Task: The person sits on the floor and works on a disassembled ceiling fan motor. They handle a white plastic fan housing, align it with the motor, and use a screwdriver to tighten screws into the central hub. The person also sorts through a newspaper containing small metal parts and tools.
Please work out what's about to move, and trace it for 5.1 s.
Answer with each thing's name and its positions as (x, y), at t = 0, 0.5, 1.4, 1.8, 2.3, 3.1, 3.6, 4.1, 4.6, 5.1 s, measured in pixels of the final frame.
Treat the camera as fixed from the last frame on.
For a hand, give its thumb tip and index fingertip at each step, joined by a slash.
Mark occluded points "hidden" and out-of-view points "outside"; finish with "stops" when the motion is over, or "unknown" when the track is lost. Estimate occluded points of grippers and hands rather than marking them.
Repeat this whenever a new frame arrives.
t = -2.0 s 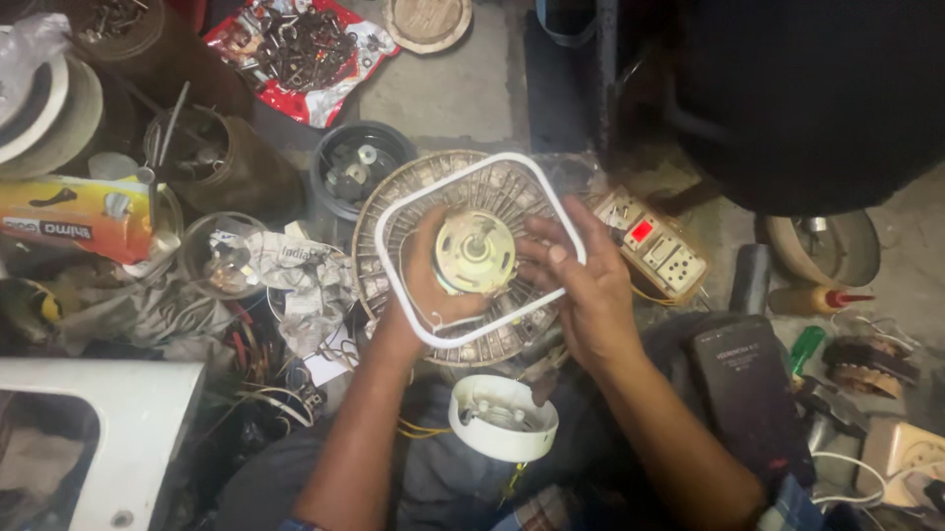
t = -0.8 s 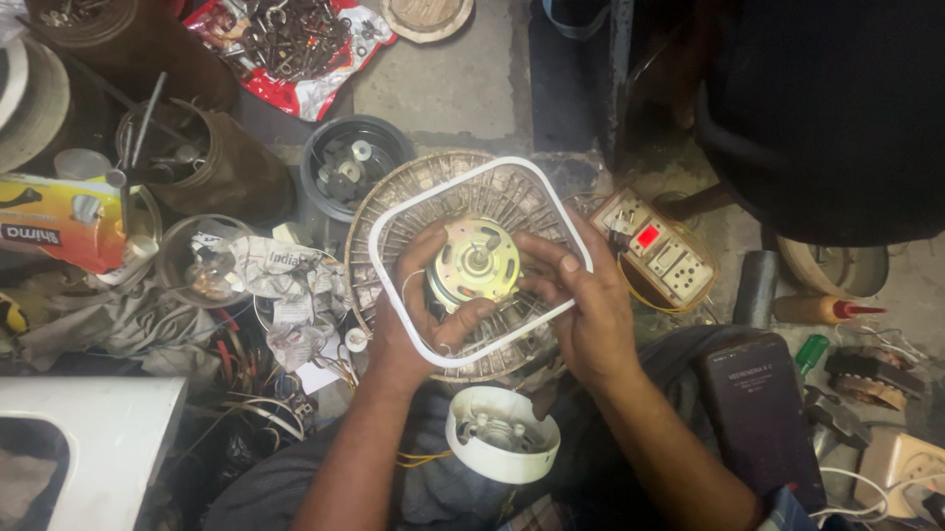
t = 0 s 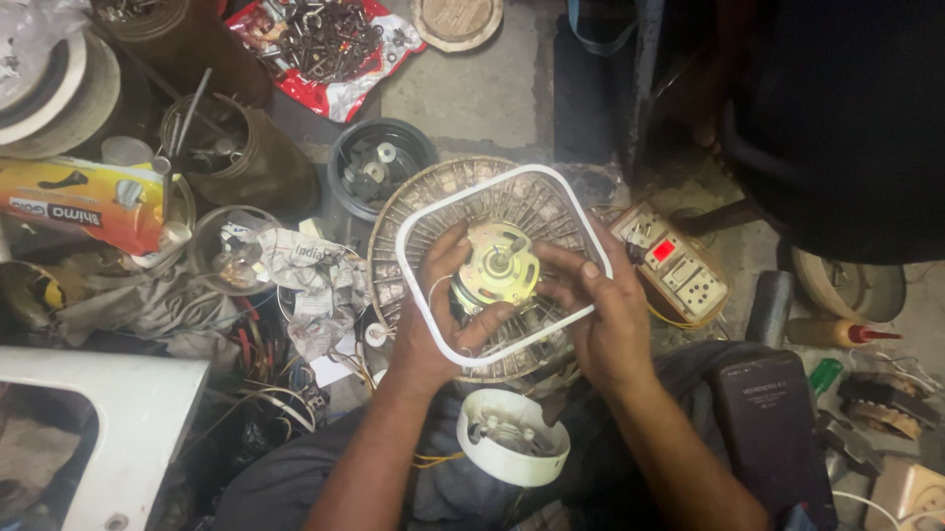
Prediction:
white rounded-square plastic frame: (503, 264) (502, 262) (503, 260) (500, 257) (498, 262) (497, 262) (496, 266) (492, 268) (504, 257) (493, 237)
brass-coloured fan motor: (498, 267) (497, 266) (497, 264) (494, 262) (495, 264) (493, 264) (492, 268) (489, 268) (492, 266) (475, 256)
left hand: (510, 309)/(463, 244) (500, 295)/(465, 235) (504, 293)/(467, 233) (492, 289)/(462, 234) (485, 285)/(463, 233) (478, 285)/(460, 232) (474, 286)/(457, 236) (477, 292)/(455, 238) (434, 302)/(405, 239) (337, 444)/(283, 403)
right hand: (585, 271)/(581, 214) (587, 270)/(582, 215) (602, 264)/(592, 215) (558, 280)/(557, 245) (540, 271)/(534, 237) (535, 274)/(537, 238) (532, 275)/(533, 239) (533, 281)/(535, 242) (557, 275)/(555, 240) (575, 341)/(578, 308)

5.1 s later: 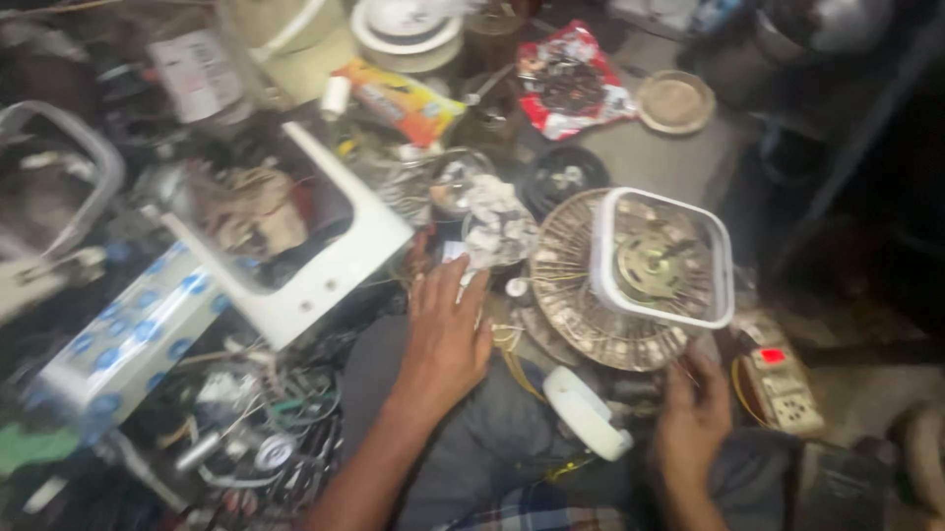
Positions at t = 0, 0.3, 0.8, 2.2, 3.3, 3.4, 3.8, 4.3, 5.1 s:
crumpled newspaper holding screws: (498, 221) (498, 221) (498, 221) (498, 221) (498, 221) (498, 221) (498, 221) (520, 235) (513, 233)
left hand: (486, 321)/(480, 269) (344, 321)/(318, 279) (387, 308)/(370, 285) (491, 236)/(495, 207) (488, 223)/(470, 196) (495, 218)/(476, 189) (509, 270)/(531, 178) (499, 233)/(514, 207) (492, 221)/(506, 210)
right hand: (673, 376)/(688, 353) (650, 453)/(664, 434) (849, 503)/(868, 483) (508, 368)/(498, 349) (497, 291)/(491, 259) (492, 338)/(482, 299) (694, 458)/(694, 432) (688, 488)/(685, 461) (675, 479)/(670, 459)

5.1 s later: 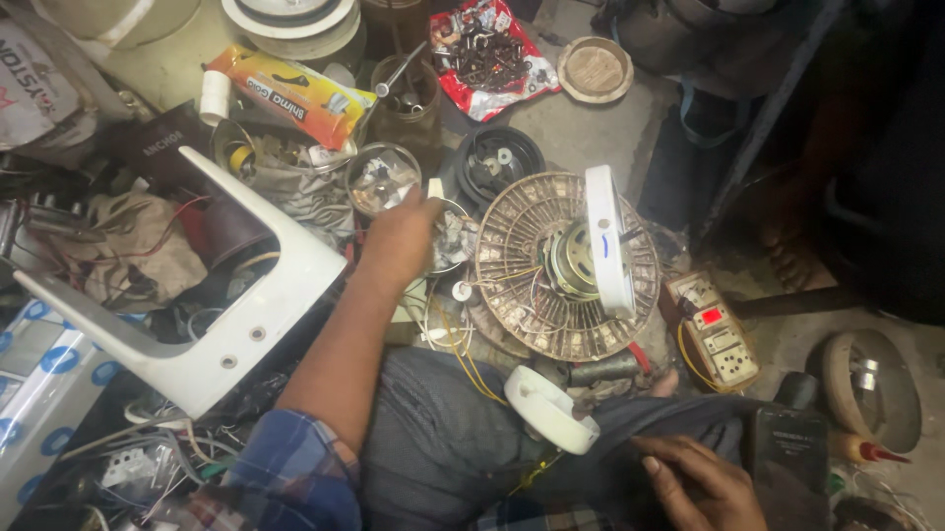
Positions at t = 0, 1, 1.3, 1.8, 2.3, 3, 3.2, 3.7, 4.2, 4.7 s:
crumpled newspaper holding screws: (452, 236) (458, 238) (444, 231) (435, 426) (434, 399) (393, 413) (406, 407) (419, 407) (412, 407) (427, 401)
left hand: (427, 227)/(440, 213) (444, 225)/(451, 206) (430, 218)/(425, 194) (390, 425)/(432, 386) (370, 509)/(383, 457) (384, 466)/(362, 419) (381, 473)/(367, 416) (417, 465)/(391, 441) (390, 436)/(388, 405) (422, 447)/(419, 435)
right hand: (648, 461)/(641, 441) (690, 471)/(686, 454) (680, 474)/(678, 456) (489, 354)/(419, 355) (503, 339)/(425, 356) (433, 391)/(399, 401) (456, 371)/(427, 391) (471, 359)/(429, 372) (468, 353)/(407, 385) (476, 352)/(427, 360)

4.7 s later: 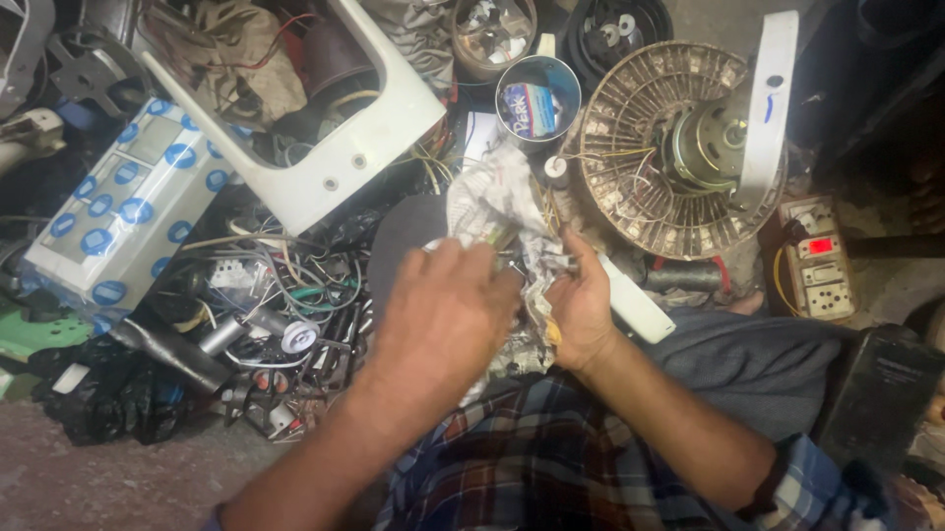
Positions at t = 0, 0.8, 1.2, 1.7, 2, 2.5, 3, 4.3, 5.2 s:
crumpled newspaper holding screws: (509, 265) (497, 266) (494, 272) (489, 275) (501, 245) (526, 253) (565, 262) (571, 261) (560, 275)
left hand: (502, 305)/(501, 292) (506, 313)/(516, 280) (494, 322)/(488, 306) (436, 245)/(436, 230) (374, 232)/(412, 207) (503, 235)/(549, 223) (526, 240)/(568, 229) (528, 251)/(583, 247) (535, 252)/(573, 242)
right hand: (568, 229)/(512, 227) (582, 225)/(502, 234) (583, 224)/(497, 238) (583, 226)/(495, 238) (669, 209)/(579, 193) (593, 248)/(579, 205) (663, 279)/(725, 205) (607, 330)/(626, 252) (632, 332)/(638, 290)

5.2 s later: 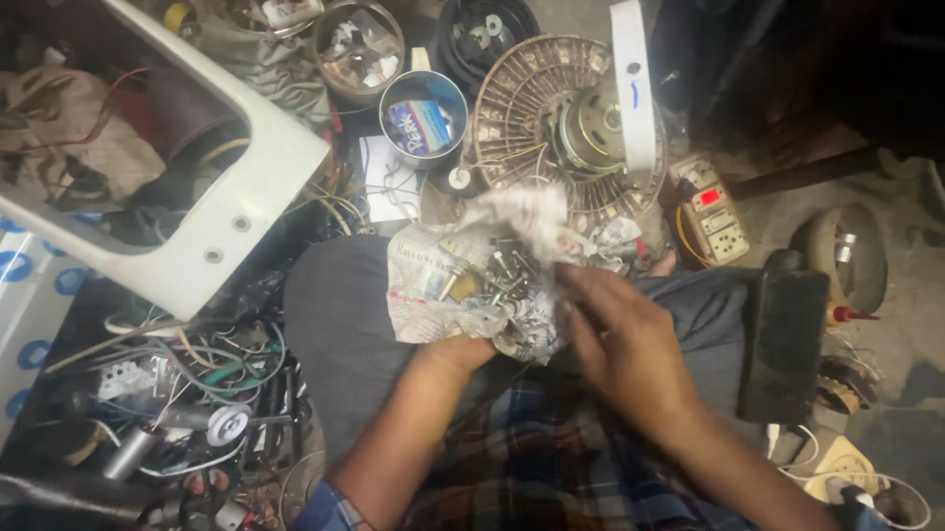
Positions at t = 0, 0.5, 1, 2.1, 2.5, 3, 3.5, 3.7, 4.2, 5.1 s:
left hand: (461, 257)/(494, 238) (463, 251)/(506, 236) (478, 276)/(512, 240) (469, 274)/(509, 243) (468, 271)/(507, 240) (463, 262)/(507, 238) stops
right hand: (571, 311)/(566, 271) (573, 281)/(566, 226) (567, 295)/(555, 257) (553, 296)/(545, 272) (562, 296)/(558, 281) (550, 308)/(544, 281) (531, 297)/(517, 257) (554, 269)/(545, 235) (554, 306)/(537, 276) (534, 308)/(537, 284)

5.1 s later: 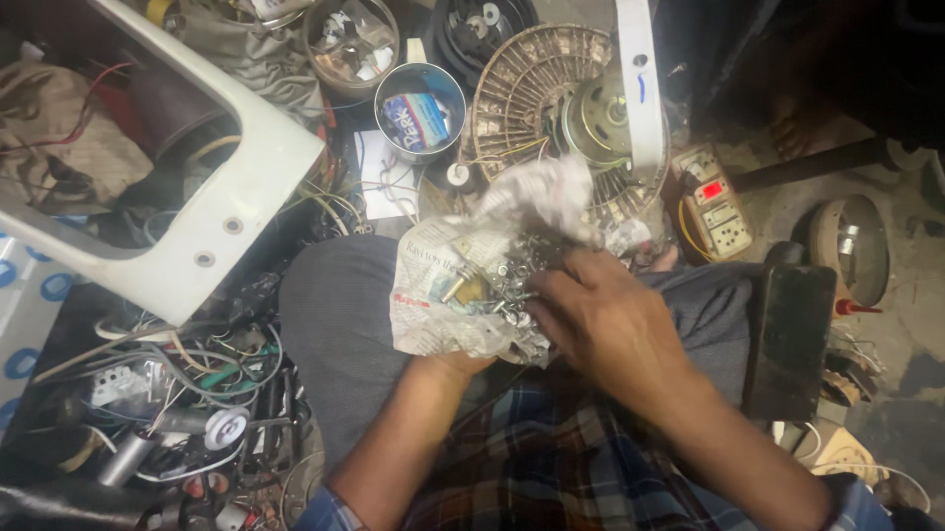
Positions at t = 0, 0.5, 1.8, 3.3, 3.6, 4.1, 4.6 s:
right hand: (534, 311)/(537, 286) (545, 261)/(554, 237) (541, 308)/(521, 293) outside/(925, 297) (915, 306)/(917, 313) (628, 359)/(625, 316) (561, 309)/(554, 274)

